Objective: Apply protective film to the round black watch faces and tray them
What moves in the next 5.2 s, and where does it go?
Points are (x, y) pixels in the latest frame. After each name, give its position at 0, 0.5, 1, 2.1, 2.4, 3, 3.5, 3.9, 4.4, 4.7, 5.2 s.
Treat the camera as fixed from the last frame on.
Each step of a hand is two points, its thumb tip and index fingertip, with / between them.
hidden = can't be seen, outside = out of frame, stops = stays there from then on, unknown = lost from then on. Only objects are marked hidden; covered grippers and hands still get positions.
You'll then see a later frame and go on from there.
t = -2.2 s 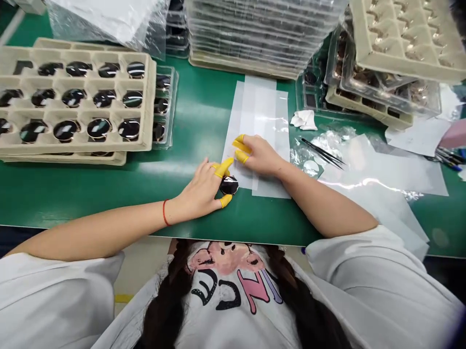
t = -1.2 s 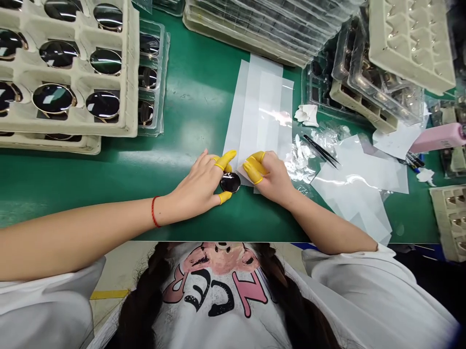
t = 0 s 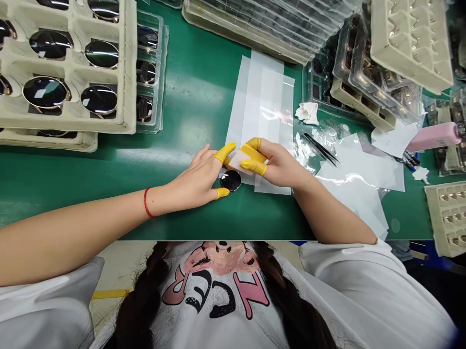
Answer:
small white film slip with yellow tab: (237, 160) (232, 170) (227, 178) (228, 193) (250, 169) (237, 171) (247, 164) (226, 172) (230, 194) (242, 178) (245, 186)
left hand: (225, 188)/(237, 159) (227, 189)/(231, 165) (226, 189)/(238, 155) (223, 185)/(233, 165) (230, 187)/(234, 167) (228, 185)/(233, 159) (228, 184)/(237, 154) (229, 184)/(240, 152) (220, 184)/(237, 170) stops
right hand: (237, 166)/(246, 165) (226, 165)/(239, 169) (234, 174)/(244, 175) (236, 194)/(235, 200) (254, 169)/(251, 170) (240, 166)/(252, 174) (249, 160)/(254, 166) (239, 159)/(239, 164) (237, 196)/(234, 202) (250, 179)/(241, 181) (257, 186)/(244, 188)

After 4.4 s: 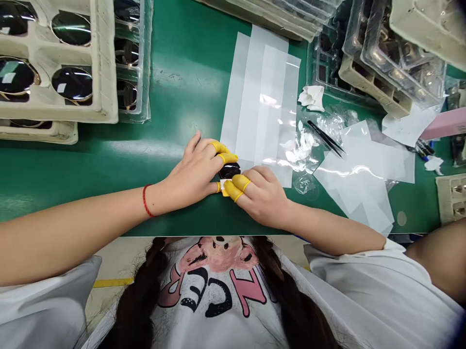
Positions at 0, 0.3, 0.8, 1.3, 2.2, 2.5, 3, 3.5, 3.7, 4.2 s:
round black watch face: (229, 171) (229, 173) (231, 173) (231, 172) hidden outside outside outside outside outside
beige tray of black watch faces: (18, 27) (18, 27) (18, 27) (18, 27) (18, 27) (18, 27) outside outside outside outside
small white film slip with yellow tab: (225, 187) (238, 170) (241, 178) (240, 181) (250, 157) stops
left hand: (215, 176)/(233, 162) (225, 182)/(233, 163) stops
right hand: (232, 189)/(229, 195) (246, 170)/(237, 173) (255, 178)/(240, 181) (252, 180)/(241, 183) (258, 158)/(254, 159) (259, 158)/(258, 163) (259, 160)/(265, 168) (257, 159)/(263, 164) (259, 161)/(266, 168) (254, 159)/(261, 168)

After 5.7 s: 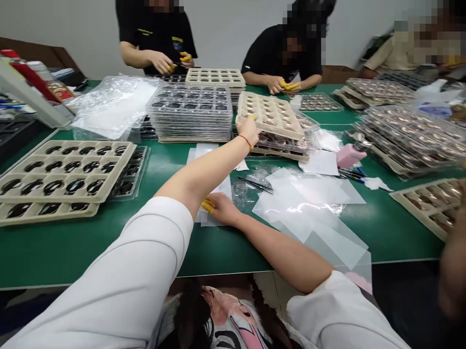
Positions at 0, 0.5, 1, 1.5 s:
beige tray of rose-gold watch cases: (269, 114) (228, 126) (182, 140) (190, 144)
round black watch face with rose-gold back: hidden hidden (223, 156) (225, 168)
right hand: (204, 205)/(207, 209) (204, 206)/(213, 210) (198, 215)/(205, 217) (201, 215)/(207, 219)

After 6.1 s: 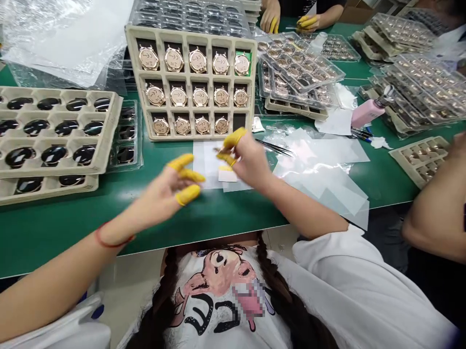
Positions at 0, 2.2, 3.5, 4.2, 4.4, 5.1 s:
round black watch face with rose-gold back: hidden (214, 186) (208, 181) (202, 172) (197, 181) (199, 173)
small white wiping cloth: hidden hidden hidden (218, 156) (195, 172) (206, 169)
left hand: (205, 188)/(205, 166) (215, 193)/(216, 178) (209, 191)/(209, 173) (206, 183)/(201, 164) (207, 189)/(206, 171) (207, 183)/(203, 163)
right hand: (220, 154)/(220, 149) (271, 111)/(267, 98) unknown

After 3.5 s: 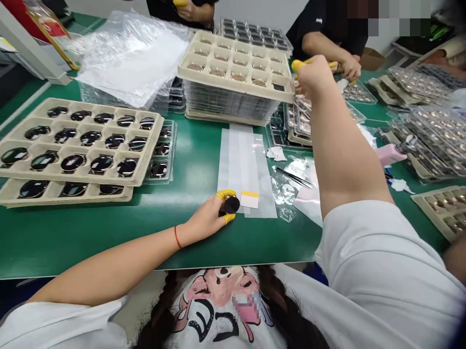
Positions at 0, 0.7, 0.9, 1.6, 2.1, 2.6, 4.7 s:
round black watch face with rose-gold back: (232, 205) (228, 196) (223, 205) (226, 197) (226, 195) (226, 195) (214, 197)
small white wiping cloth: hidden (246, 183) (225, 198) (235, 195) (241, 193) (236, 199) hidden
left hand: (231, 215)/(233, 197) (232, 208)/(228, 188) (233, 215)/(233, 196) (234, 208)/(231, 188) (233, 206)/(227, 185) (231, 206)/(227, 186) (215, 210)/(216, 189)

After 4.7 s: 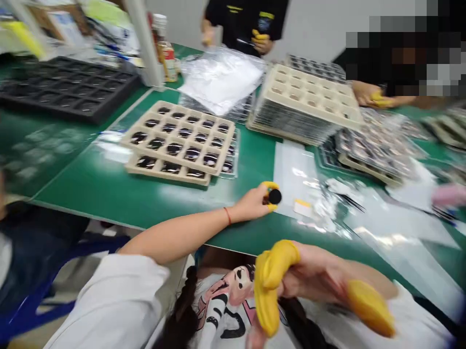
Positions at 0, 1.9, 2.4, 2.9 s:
round black watch face with rose-gold back: (275, 197) (202, 94) (196, 46) (210, 35)
clear plastic bag of white sheets: (218, 80) (218, 80) (232, 67) (227, 75)
left hand: (275, 209)/(276, 191) (204, 104)/(202, 86) (202, 66)/(194, 43) (217, 36)/(213, 26)
right hand: (332, 300)/(247, 294) (272, 243)/(266, 236) (277, 239)/(268, 234) (265, 197)/(257, 193)

